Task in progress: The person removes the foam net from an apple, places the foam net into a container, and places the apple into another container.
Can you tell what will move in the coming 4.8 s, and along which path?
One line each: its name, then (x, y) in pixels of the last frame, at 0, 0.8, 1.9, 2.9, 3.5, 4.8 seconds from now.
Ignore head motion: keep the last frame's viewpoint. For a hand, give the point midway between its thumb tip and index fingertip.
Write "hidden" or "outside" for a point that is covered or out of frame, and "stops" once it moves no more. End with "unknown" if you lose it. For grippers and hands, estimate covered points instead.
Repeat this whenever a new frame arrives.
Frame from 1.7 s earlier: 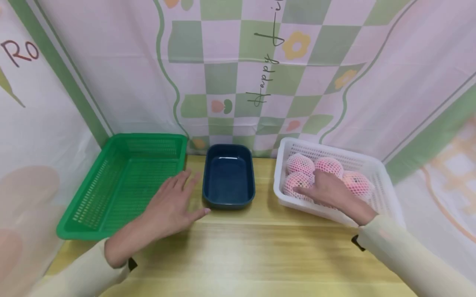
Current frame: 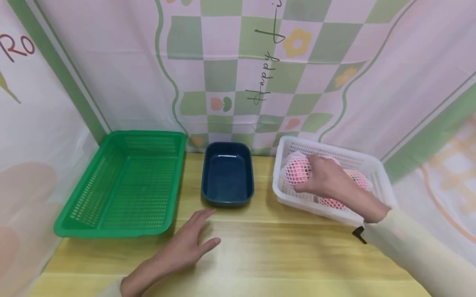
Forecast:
red apple: (298, 172) (256, 217) (240, 233) (234, 235) (232, 234) (222, 239)
white foam net: (298, 172) (253, 216) (238, 233) (237, 235) (239, 235) (237, 190)
left hand: (228, 223) (231, 222) (240, 229) (244, 232) (241, 232) (235, 233)
right hand: (310, 174) (268, 218) (253, 234) (244, 234) (254, 232) (261, 188)

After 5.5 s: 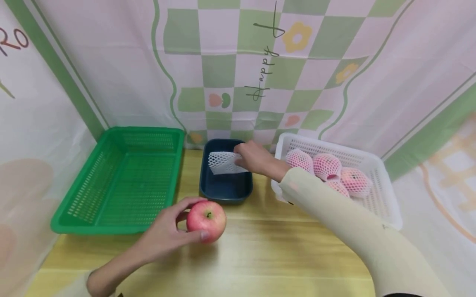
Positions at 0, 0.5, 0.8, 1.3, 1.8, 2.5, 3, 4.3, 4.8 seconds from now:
red apple: (207, 221) (190, 193) (173, 176) (146, 157) (130, 149) (135, 153) (137, 154) hidden (134, 154)
white foam net: (226, 163) (233, 161) (236, 156) stops
red apple: (337, 190) (337, 190) (337, 190) (337, 190) (337, 190) (337, 190) (337, 190) (327, 189) (329, 181)
white foam net: (337, 189) (337, 189) (337, 189) (337, 189) (337, 189) (337, 189) (337, 189) (326, 188) (326, 181)
left hand: (219, 217) (199, 186) (183, 171) (153, 151) (136, 141) (142, 146) (146, 147) unknown
right hand: (248, 161) (247, 149) (262, 140) (299, 149) (329, 173) (345, 192) (338, 196) (339, 198) (343, 193)

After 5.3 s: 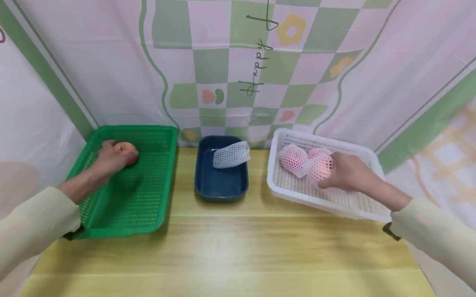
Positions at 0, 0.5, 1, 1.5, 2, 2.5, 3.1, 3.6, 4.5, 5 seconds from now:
red apple: (321, 169) (302, 173) (285, 180) (270, 188) (259, 197) (248, 207) (239, 218) (235, 224) (234, 228) (231, 227)
white foam net: (319, 168) (299, 172) (282, 180) (266, 187) (256, 197) (245, 207) (237, 217) (234, 224) stops
left hand: (131, 144) (144, 147) (170, 158) (194, 172) (212, 187) (226, 200) (232, 212) (233, 218) (237, 225) (239, 225)
right hand: (333, 177) (312, 179) (294, 180) (282, 190) (273, 198) (261, 208) (253, 219) (250, 224) (248, 225) (241, 226)

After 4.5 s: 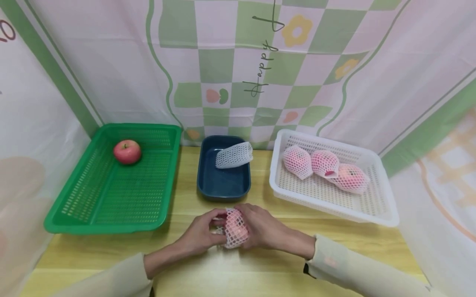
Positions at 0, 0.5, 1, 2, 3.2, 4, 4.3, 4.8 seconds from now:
red apple: (236, 228) (233, 227) (232, 226) (229, 223) (221, 225) (221, 227) (219, 226) (217, 220)
white foam net: (236, 228) (235, 228) (236, 227) (235, 223) (245, 207) (235, 172) stops
left hand: (239, 225) (240, 226) (242, 226) (237, 222) (235, 224) (233, 227) (232, 225) (229, 220)
right hand: (250, 226) (243, 226) (241, 227) (252, 220) (270, 199) (257, 169) (255, 169) (254, 165)

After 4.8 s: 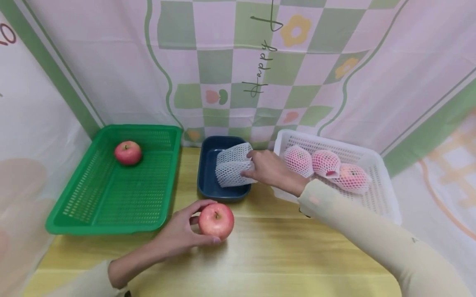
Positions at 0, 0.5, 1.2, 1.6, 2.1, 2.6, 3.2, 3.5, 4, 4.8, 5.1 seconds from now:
red apple: (216, 221) (205, 208) (183, 169) (165, 148) (158, 138) (157, 140) (157, 147) (158, 150) (161, 153) stops
white foam net: (299, 160) (299, 160) (299, 160) (299, 160) (299, 160) (299, 160) (299, 160) (299, 160) (295, 156) (292, 154) (292, 152)
left hand: (229, 221) (217, 207) (193, 167) (175, 146) (167, 135) (165, 137) (161, 145) (166, 150) (168, 153) (166, 151) (166, 147)
right hand: (254, 165) (254, 165) (288, 151) (303, 152) (309, 157) (311, 164) (309, 168) (307, 168) (306, 168) (303, 162) (304, 160)

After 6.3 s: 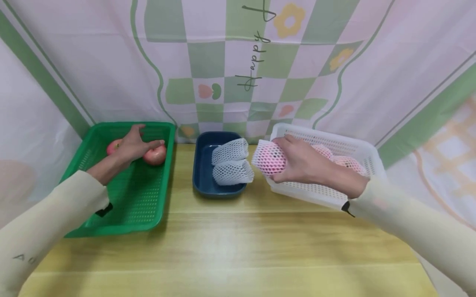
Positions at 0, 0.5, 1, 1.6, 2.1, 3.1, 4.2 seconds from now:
red apple: (272, 158) (257, 180) (248, 202) (242, 216) (239, 224) (238, 227) (232, 225)
white foam net: (270, 158) (255, 179) (245, 201) (240, 215) (237, 223) stops
left hand: (162, 131) (169, 136) (186, 149) (209, 172) (220, 191) (234, 224) (239, 224)
right hand: (283, 160) (269, 180) (259, 201) (254, 215) (250, 224) (249, 227) (243, 225)

